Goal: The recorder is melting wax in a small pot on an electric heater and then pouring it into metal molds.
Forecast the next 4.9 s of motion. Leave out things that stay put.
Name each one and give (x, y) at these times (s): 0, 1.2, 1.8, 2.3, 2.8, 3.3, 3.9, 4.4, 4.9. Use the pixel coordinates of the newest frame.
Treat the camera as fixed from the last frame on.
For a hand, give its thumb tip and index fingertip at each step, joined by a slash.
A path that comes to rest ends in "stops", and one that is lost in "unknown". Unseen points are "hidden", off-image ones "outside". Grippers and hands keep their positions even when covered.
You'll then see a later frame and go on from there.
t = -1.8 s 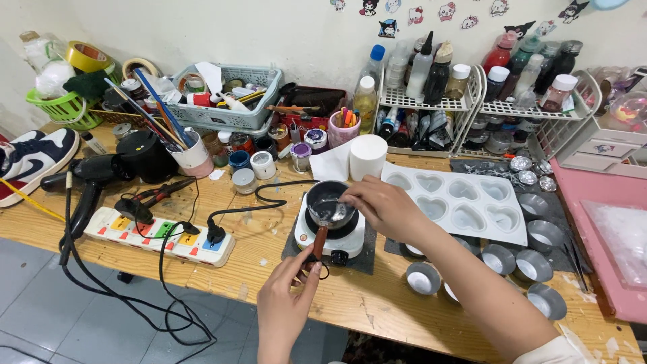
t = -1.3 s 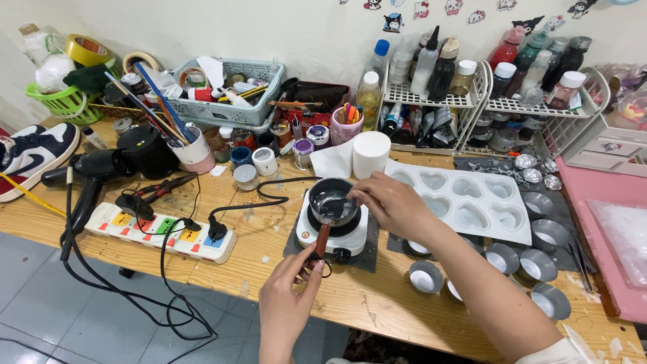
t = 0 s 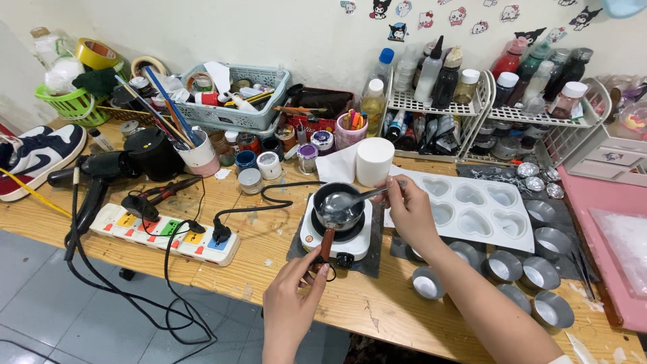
metal spoon: (362, 197) (362, 192) (350, 203) (354, 205) (346, 200) (344, 200) (350, 202) (345, 199) (355, 200)
right hand: (387, 183)/(378, 188) (385, 183)/(377, 185) (364, 209)/(362, 203) (365, 213)/(363, 206) (359, 210)/(357, 204) (356, 207)/(354, 201) (361, 206)/(361, 201) (359, 207)/(358, 202) (365, 200)/(366, 200)

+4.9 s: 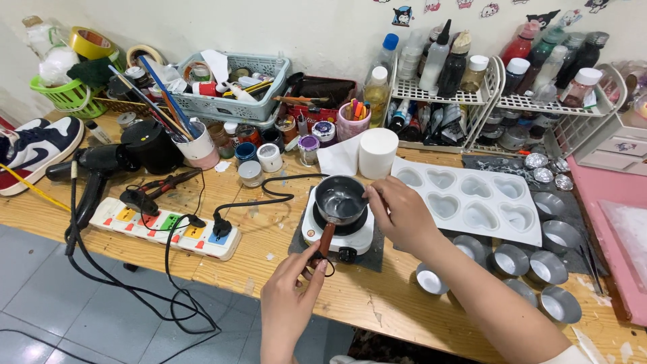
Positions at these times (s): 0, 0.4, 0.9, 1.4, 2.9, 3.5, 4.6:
right hand: (367, 195)/(368, 195) (384, 172)/(375, 179) (364, 207)/(361, 198) (374, 188)/(368, 193) (375, 184)/(366, 191) (368, 200)/(367, 195) (376, 191)/(374, 186)

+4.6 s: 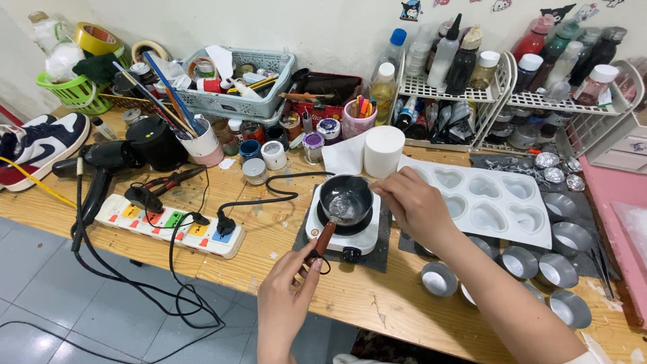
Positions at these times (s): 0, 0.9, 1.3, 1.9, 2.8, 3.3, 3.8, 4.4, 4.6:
metal spoon: (364, 187) (364, 190) (364, 188) (360, 195) (366, 182) (368, 199) (371, 194) (372, 200) (373, 199)
right hand: (381, 190)/(378, 184) (374, 183)/(369, 186) (376, 190)/(372, 186) (367, 203)/(371, 199) (380, 183)/(380, 180) (378, 187)/(372, 192) (395, 180)/(384, 188) (394, 188)/(384, 194) (404, 182)/(391, 191)

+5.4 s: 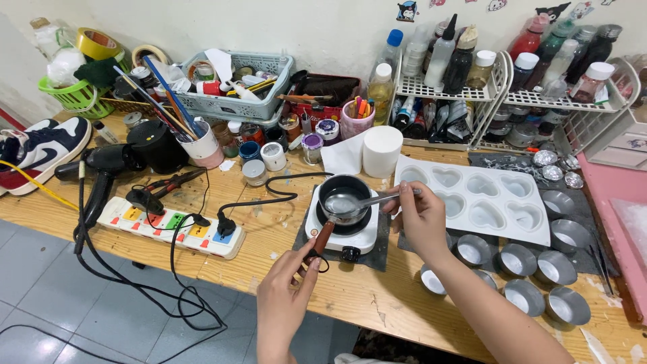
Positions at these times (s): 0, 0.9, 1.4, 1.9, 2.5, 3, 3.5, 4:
small black pot with wooden handle: (344, 200) (344, 199) (346, 198) (324, 204) (324, 204) (345, 199) stops
metal spoon: (372, 200) (383, 186) (473, 162) (591, 170) (587, 173) (502, 171) (369, 188) (367, 197)
left hand: (317, 262)/(312, 240) (318, 261)/(313, 239) (316, 262)/(310, 237) (281, 263)/(278, 243) (281, 262)/(277, 244) (308, 259)/(303, 236) stops
right hand: (402, 187)/(390, 194) (422, 168)/(405, 178) (533, 147)/(512, 156) outside/(624, 170) (633, 169)/(610, 173) (565, 158)/(541, 164) (389, 197)/(383, 191) (379, 181)/(375, 188)

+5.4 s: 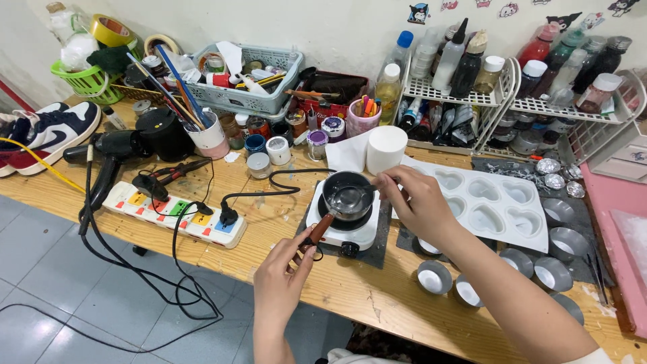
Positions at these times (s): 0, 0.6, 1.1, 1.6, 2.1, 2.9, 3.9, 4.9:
metal spoon: (367, 188) (385, 190) (388, 205) (389, 215) (388, 215) (389, 214) (388, 213) (407, 209)
left hand: (314, 252)/(309, 230) (315, 253)/(304, 231) (322, 277)/(310, 262) (357, 262)/(343, 253) (358, 260)/(341, 257) (359, 261)/(342, 261) (360, 262)/(342, 260) (314, 241)/(319, 250)
right hand: (381, 182)/(377, 185) (405, 203)/(399, 196) (415, 231)/(409, 223) (410, 244)/(406, 235) (408, 246)/(406, 237) (408, 244)/(405, 236) (409, 245)/(405, 236) (428, 238)/(421, 228)

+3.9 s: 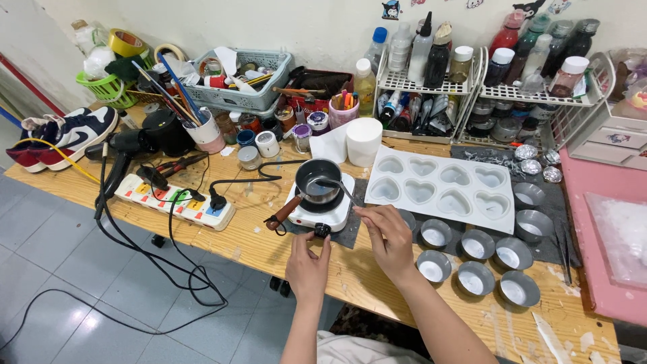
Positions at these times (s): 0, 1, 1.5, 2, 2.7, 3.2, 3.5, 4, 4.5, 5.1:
small black pot with wooden handle: (318, 182) (319, 183) (320, 183) (318, 174) (365, 187) (407, 207) (412, 209) (405, 209) (401, 208) (395, 205)
metal spoon: (343, 189) (358, 185) (366, 183) (388, 172) (454, 181) (456, 208) (449, 212) (439, 214) (439, 203) (434, 199)
left hand: (329, 239)/(313, 238) (284, 218)/(292, 229) (282, 210)/(293, 232) (281, 212)/(296, 231) (322, 233)/(333, 250) (361, 251)/(368, 269) (369, 255)/(373, 271) (369, 255)/(372, 266) (367, 255)/(369, 264) (363, 253)/(364, 263)
right hand: (362, 218)/(358, 210) (377, 210)/(371, 202) (388, 207)/(380, 198) (417, 197)/(406, 188) (508, 208)/(490, 198) (498, 220)/(486, 215) (477, 214)/(467, 211) (478, 199)/(464, 204) (486, 187)/(469, 193) (454, 213)/(451, 205)

